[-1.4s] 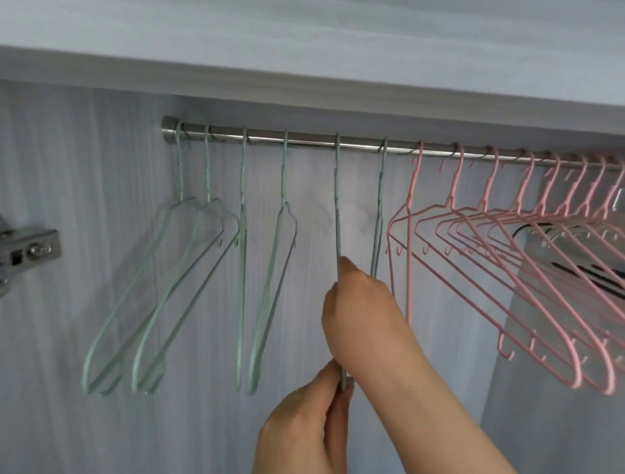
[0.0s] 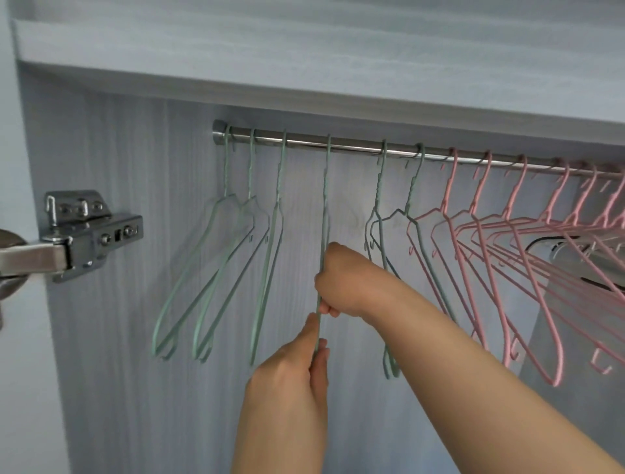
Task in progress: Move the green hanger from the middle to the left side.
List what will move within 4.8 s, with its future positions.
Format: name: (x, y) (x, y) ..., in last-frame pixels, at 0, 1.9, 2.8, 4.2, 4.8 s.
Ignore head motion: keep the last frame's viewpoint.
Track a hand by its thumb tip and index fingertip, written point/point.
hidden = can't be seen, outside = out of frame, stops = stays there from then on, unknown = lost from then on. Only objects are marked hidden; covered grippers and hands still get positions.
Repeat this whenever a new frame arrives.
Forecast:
green wire hanger: (267, 271) hidden (288, 259) (295, 262) (278, 264)
green wire hanger: (323, 269) (361, 280) stops

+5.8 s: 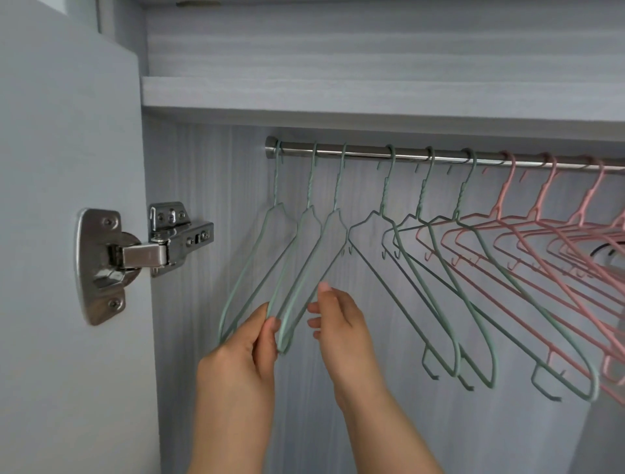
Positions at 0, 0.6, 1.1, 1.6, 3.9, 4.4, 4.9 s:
green wire hanger: (296, 262) (286, 264) (284, 263) (275, 262) (259, 264) stops
green wire hanger: (314, 269) (333, 265) (335, 264) (335, 266) (322, 274) stops
green wire hanger: (408, 283) (408, 283) (408, 283) (408, 283) (374, 281) (362, 275) (362, 275)
green wire hanger: (444, 288) (444, 288) (444, 288) (444, 288) (444, 288) (439, 289) (421, 287)
left hand: (279, 320)/(279, 303) (255, 321)/(265, 299) (245, 317)/(251, 296) (253, 310)/(250, 293) unknown
right hand: (321, 283)/(306, 290) (316, 284)/(329, 255) (320, 281)/(334, 253) (312, 280)/(331, 256) (387, 308)/(392, 272) (449, 324)/(447, 287) (426, 330)/(418, 290)

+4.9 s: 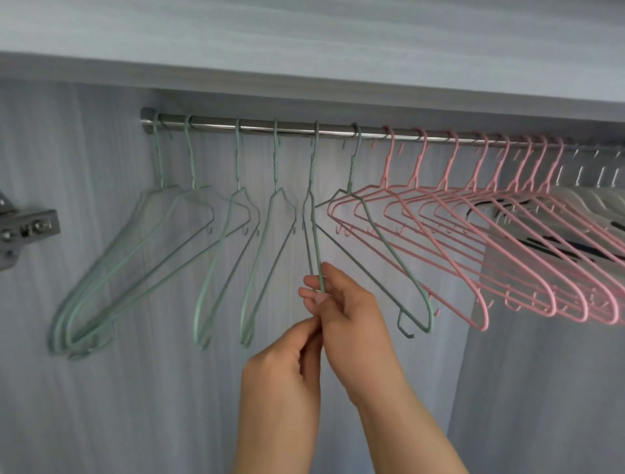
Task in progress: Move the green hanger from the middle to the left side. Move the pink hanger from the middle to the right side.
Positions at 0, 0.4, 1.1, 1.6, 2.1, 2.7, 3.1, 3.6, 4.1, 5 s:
green wire hanger: (314, 256) (320, 254) (298, 255) stops
pink wire hanger: (483, 246) (483, 246) (483, 246) (483, 246) (483, 246) (442, 246) (445, 247) (441, 246) (421, 250) (421, 250)
pink wire hanger: (513, 248) (513, 248) (513, 248) (513, 248) (564, 248) outside outside outside (580, 248) (481, 248)
left hand: (325, 338)/(329, 296) (331, 340)/(345, 311) (573, 405)/(559, 359) outside (601, 290)/(616, 268) (558, 308)/(552, 278) (562, 314)/(572, 278) (567, 315)/(584, 278) outside (598, 340)/(620, 319)
right hand: (321, 295)/(314, 260) (328, 285)/(334, 252) (583, 354)/(567, 319) outside (576, 258)/(550, 235) (505, 259)/(478, 258) (524, 255)/(496, 250) (535, 256)/(506, 237) (594, 262)/(579, 230) (557, 260)/(533, 252)

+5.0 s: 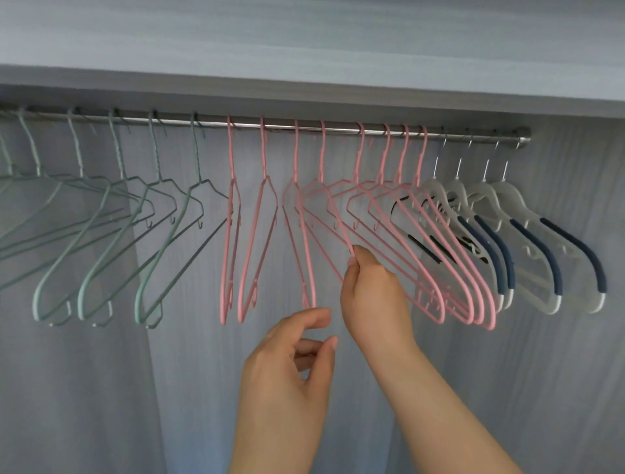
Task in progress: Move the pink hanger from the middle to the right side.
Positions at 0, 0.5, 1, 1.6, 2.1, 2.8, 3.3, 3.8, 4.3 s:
pink wire hanger: (383, 246) (383, 246) (373, 246) (369, 248) (371, 244) (372, 245) (374, 246) (377, 247) (384, 249)
pink wire hanger: (425, 248) (425, 248) (425, 248) (425, 248) (434, 242) (419, 242) (431, 245) (443, 245) (443, 247)
left hand: (334, 340)/(342, 318) (441, 374)/(435, 318) (426, 345)/(423, 296) (425, 344)/(406, 295) (412, 293)/(384, 249) (405, 313)/(382, 262) (399, 314)/(375, 262) (396, 320)/(380, 262) (425, 338)/(383, 283)
right hand: (356, 256)/(350, 247) (424, 254)/(419, 223) (403, 266)/(382, 271) (434, 257)/(427, 227) (443, 257)/(442, 250) (430, 256)/(415, 216) (448, 250)/(430, 249) (464, 249)/(447, 255) (500, 284)/(500, 250)

